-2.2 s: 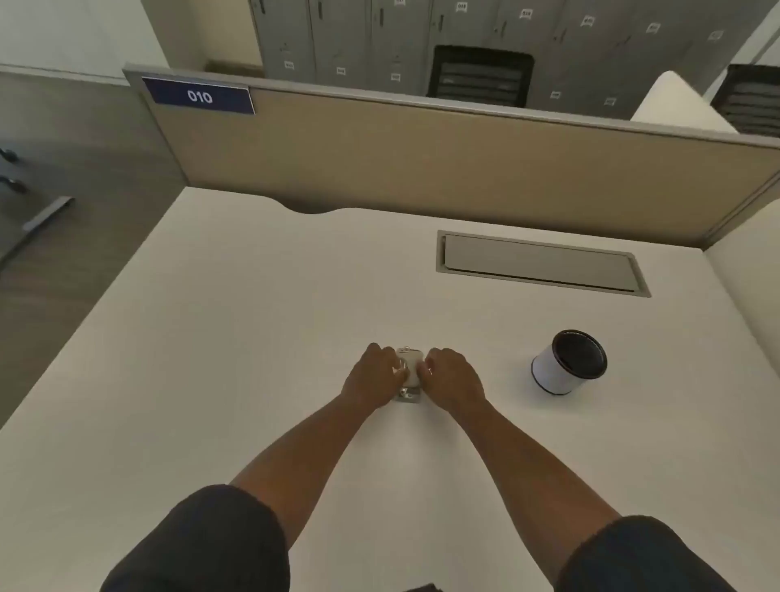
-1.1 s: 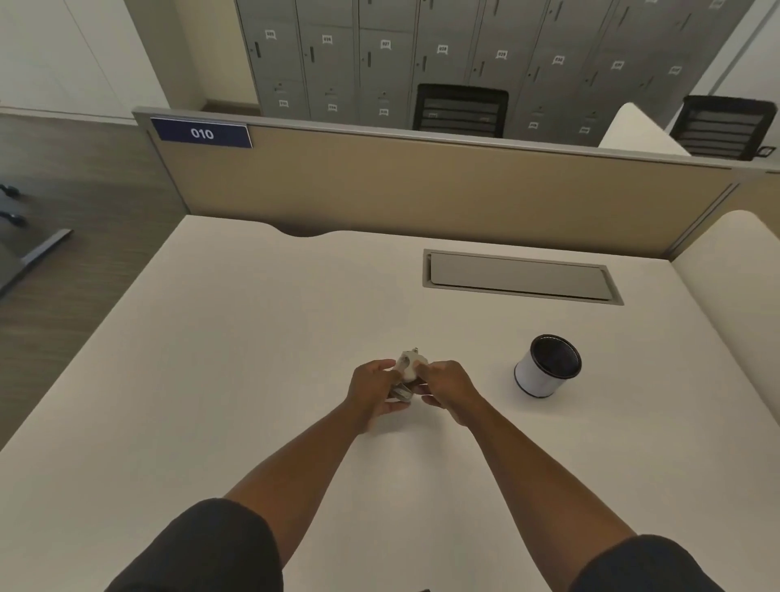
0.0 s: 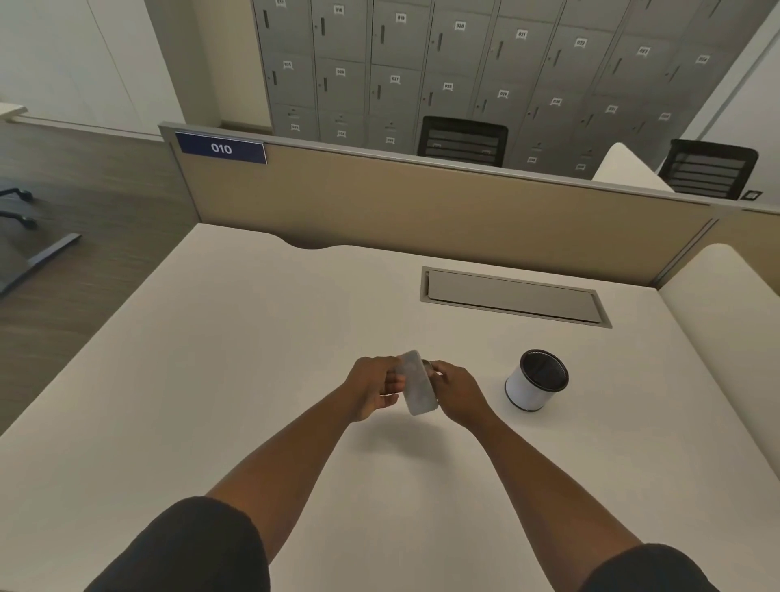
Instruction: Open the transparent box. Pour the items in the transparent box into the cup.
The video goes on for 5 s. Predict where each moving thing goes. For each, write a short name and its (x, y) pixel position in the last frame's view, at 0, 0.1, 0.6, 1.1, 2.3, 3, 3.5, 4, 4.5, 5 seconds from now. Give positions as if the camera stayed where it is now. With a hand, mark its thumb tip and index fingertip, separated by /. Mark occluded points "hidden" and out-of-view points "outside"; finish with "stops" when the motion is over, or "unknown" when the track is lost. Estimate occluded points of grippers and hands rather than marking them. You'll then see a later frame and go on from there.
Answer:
grey metal hole punch (box top): (424, 378) (423, 379) (410, 373) (403, 374) (407, 351) (412, 357) (426, 354) (432, 350) (439, 373) (427, 388)
transparent plastic box tray: (416, 383) (414, 383) (405, 378) (398, 379) (401, 357) (402, 367) (405, 370) (406, 372) (390, 373) (397, 379)
left hand: (399, 363)/(402, 372) (398, 360)/(402, 373) (389, 360)/(409, 361) (382, 366)/(401, 365) (409, 377)/(417, 350) (403, 364)/(416, 358) (400, 371)/(413, 365) (400, 373)/(411, 366) (383, 377)/(392, 371) (390, 383)/(398, 378)
right hand: (434, 373)/(419, 377) (433, 372)/(418, 376) (421, 363)/(413, 352) (408, 369)/(405, 347) (416, 342)/(415, 325) (419, 345)/(416, 333) (435, 338)/(433, 358) (437, 330)/(431, 343) (449, 368)/(444, 376) (446, 409)/(442, 395)

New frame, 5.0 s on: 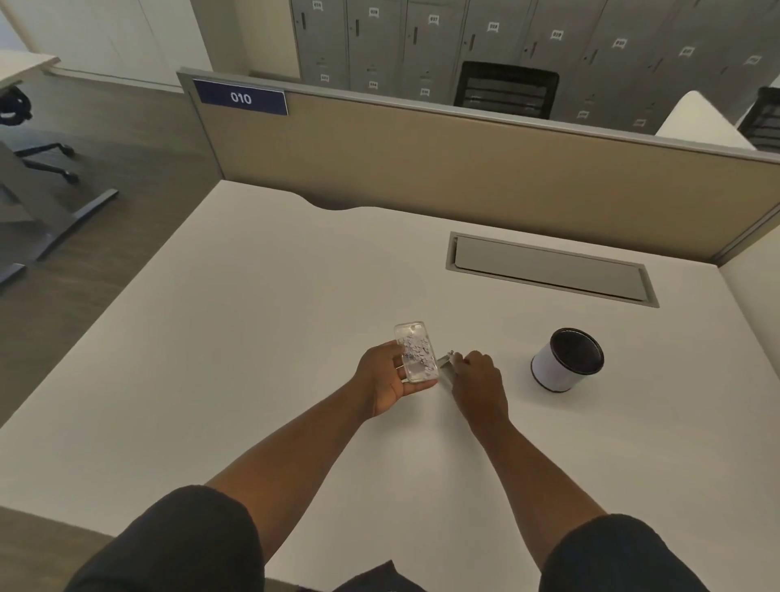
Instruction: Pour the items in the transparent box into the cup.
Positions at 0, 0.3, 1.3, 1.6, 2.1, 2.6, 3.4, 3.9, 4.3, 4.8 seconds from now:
grey metal hole punch (box top): (447, 361) (445, 368) (468, 397) stops
transparent plastic box tray: (416, 352) (413, 353) (463, 347) (515, 337) (577, 322) (584, 325) (592, 330) stops
left hand: (407, 355)/(417, 350) (403, 356)/(414, 350) (440, 343)/(448, 342) (503, 349)/(513, 348) (559, 328)/(567, 329) (569, 323)/(571, 320) (568, 329)/(575, 328) (572, 330)/(578, 323) (566, 330)/(572, 327) (578, 334)/(575, 332)
right hand: (466, 385)/(463, 370) (465, 396)/(461, 375) (491, 365)/(481, 364) (536, 360)/(528, 355) (596, 328)/(586, 322) (604, 332)/(595, 330) (618, 334)/(612, 329) (616, 338)/(619, 337) stops

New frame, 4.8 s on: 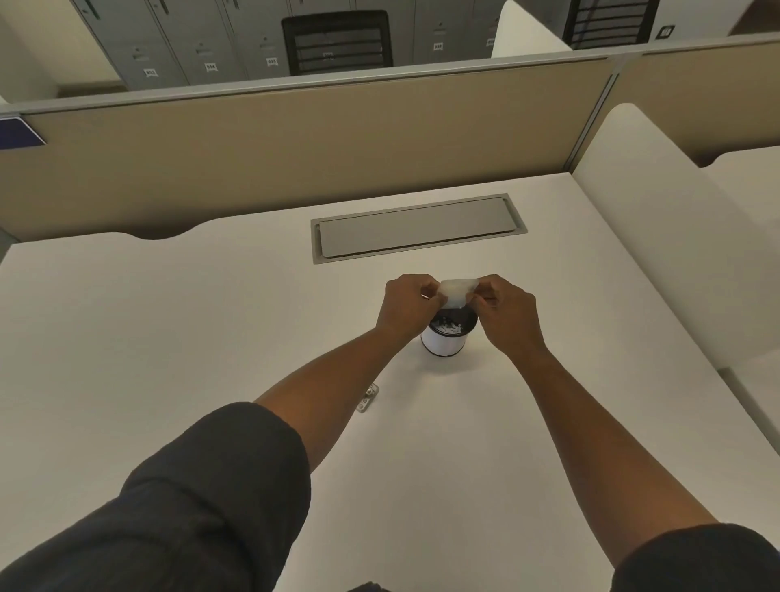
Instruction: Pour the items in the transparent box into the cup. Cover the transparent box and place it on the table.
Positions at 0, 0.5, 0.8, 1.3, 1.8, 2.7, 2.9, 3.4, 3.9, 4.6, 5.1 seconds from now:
grey metal hole punch (box top): (368, 398) (368, 398) (368, 398) (368, 398) (368, 398) (368, 398) (368, 398) (368, 398) (368, 398) (338, 377) (352, 371)
transparent plastic box tray: (456, 293) (450, 290) (451, 293) (444, 287) (451, 289) (458, 293) (463, 290) (444, 298) (348, 341) (260, 388) (254, 393)
left hand: (442, 299)/(439, 297) (436, 298)/(431, 302) (434, 299)/(431, 305) (431, 299)/(438, 302) (432, 294)/(438, 289) (429, 316)/(442, 306) (437, 301)/(443, 293) (424, 313)/(428, 306) (334, 344)/(339, 348) (248, 391)/(259, 386) (248, 404)/(252, 396)
right hand: (473, 294)/(473, 288) (480, 301)/(470, 283) (473, 303)/(463, 286) (470, 300)/(465, 288) (467, 294)/(466, 278) (480, 297)/(474, 293) (481, 293)/(481, 285) (465, 294)/(462, 286) (367, 332)/(365, 330) (324, 381)/(341, 377) (354, 369)/(356, 364)

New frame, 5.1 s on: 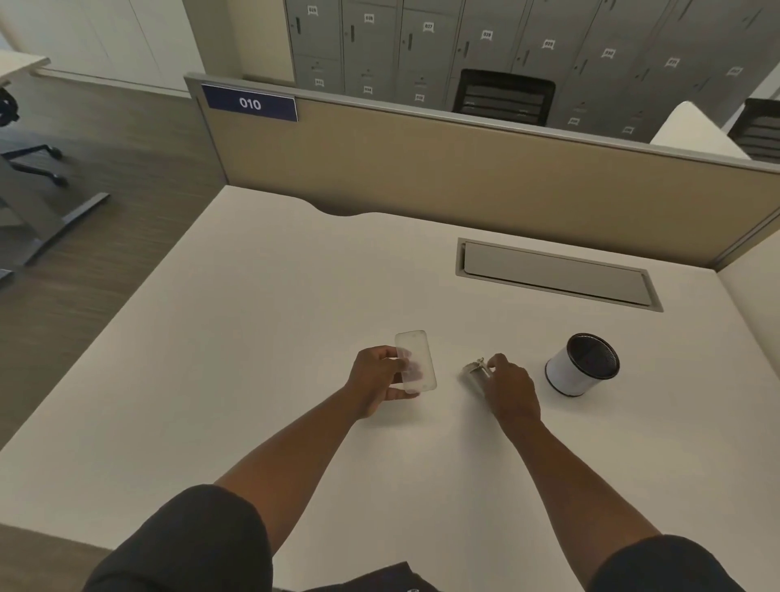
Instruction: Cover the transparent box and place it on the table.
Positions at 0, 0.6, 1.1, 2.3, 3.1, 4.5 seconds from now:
grey metal hole punch (box top): (477, 376) (477, 371) (474, 378) (467, 387) (458, 368) (470, 382)
transparent plastic box tray: (416, 360) (430, 370) (442, 372) (454, 383) (447, 369) hidden
left hand: (410, 367)/(412, 362) (423, 372)/(428, 370) (441, 376)/(444, 373) (450, 356)/(450, 374) (438, 350)/(438, 359) (433, 370)/(439, 360)
right hand: (493, 373)/(493, 370) (478, 376)/(476, 353) (477, 366)/(469, 353) (476, 368)/(465, 352) (471, 384)/(465, 384) (495, 365)/(484, 365)

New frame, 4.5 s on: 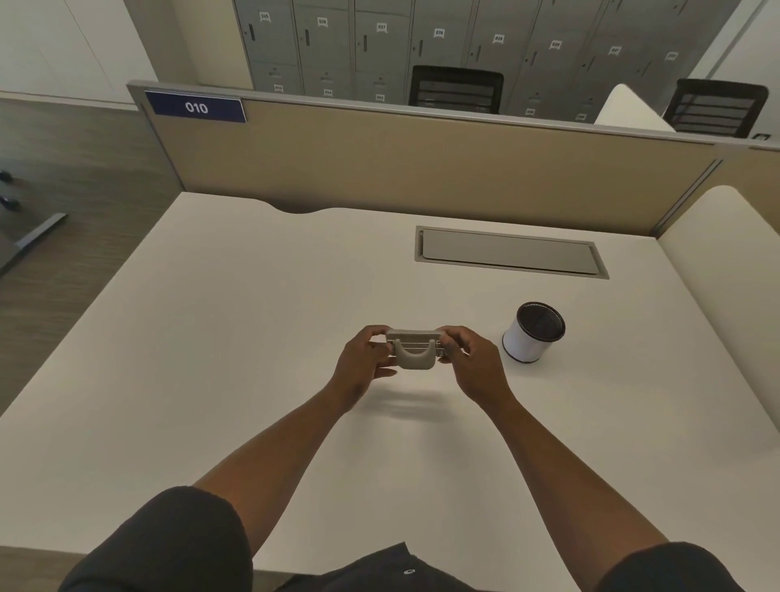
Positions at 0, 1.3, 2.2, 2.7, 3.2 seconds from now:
left hand: (388, 346)/(394, 336) (404, 363)/(397, 329) (407, 337)/(400, 330) (402, 343)/(407, 340) (393, 345)/(396, 348)
right hand: (444, 335)/(435, 336) (442, 345)/(435, 347) (416, 346)/(418, 342) (428, 347)/(419, 343) (430, 345)/(430, 353)

